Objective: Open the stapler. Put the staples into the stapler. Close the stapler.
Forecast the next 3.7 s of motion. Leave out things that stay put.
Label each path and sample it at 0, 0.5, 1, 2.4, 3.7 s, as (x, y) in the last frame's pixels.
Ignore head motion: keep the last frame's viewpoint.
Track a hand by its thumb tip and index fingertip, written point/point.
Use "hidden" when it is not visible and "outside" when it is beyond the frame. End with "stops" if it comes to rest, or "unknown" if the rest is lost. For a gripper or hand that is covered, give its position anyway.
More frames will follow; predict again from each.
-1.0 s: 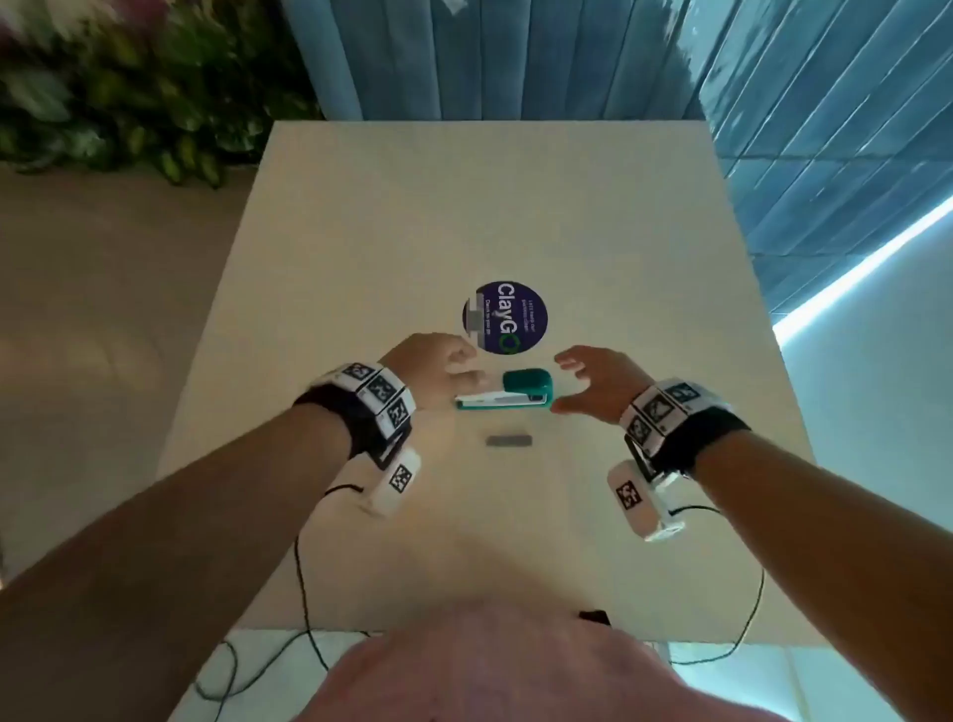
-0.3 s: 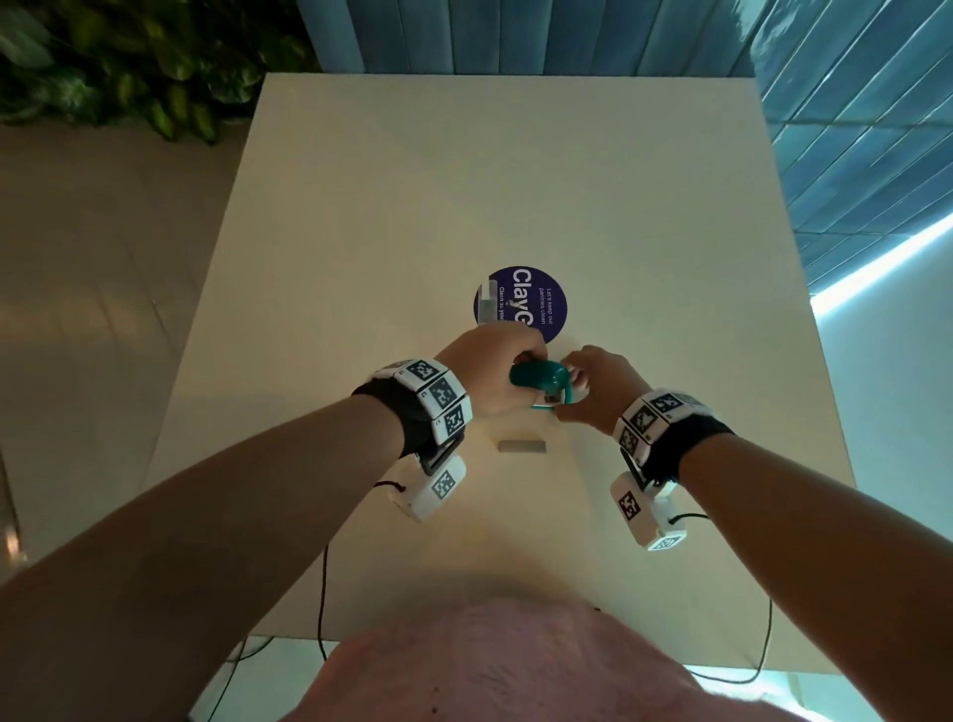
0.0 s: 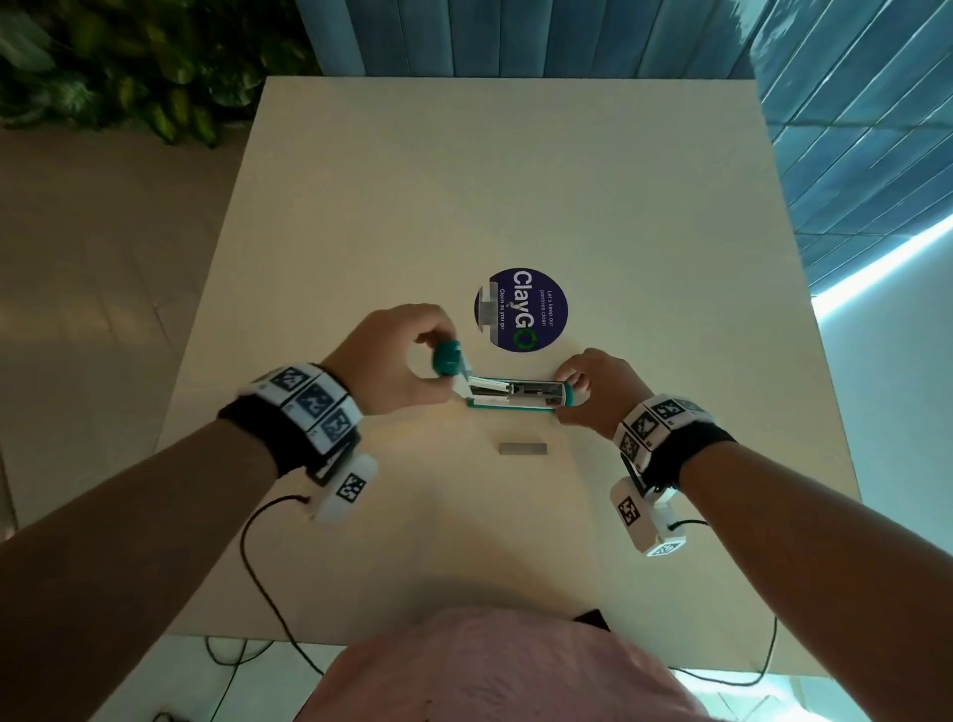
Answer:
teal and white stapler: (509, 390) (489, 392) (487, 390) (480, 390) (544, 392)
grey strip of staples: (523, 448) (523, 448) (523, 448) (527, 387) hidden
left hand: (447, 385)/(452, 353) (392, 404)/(397, 382) (392, 403)/(398, 382) (393, 403)/(398, 383) (545, 402)/(554, 375)
right hand: (556, 416)/(555, 387) (556, 413)/(555, 385) (506, 457)/(506, 427) (521, 379)/(512, 389) (555, 410)/(552, 384)

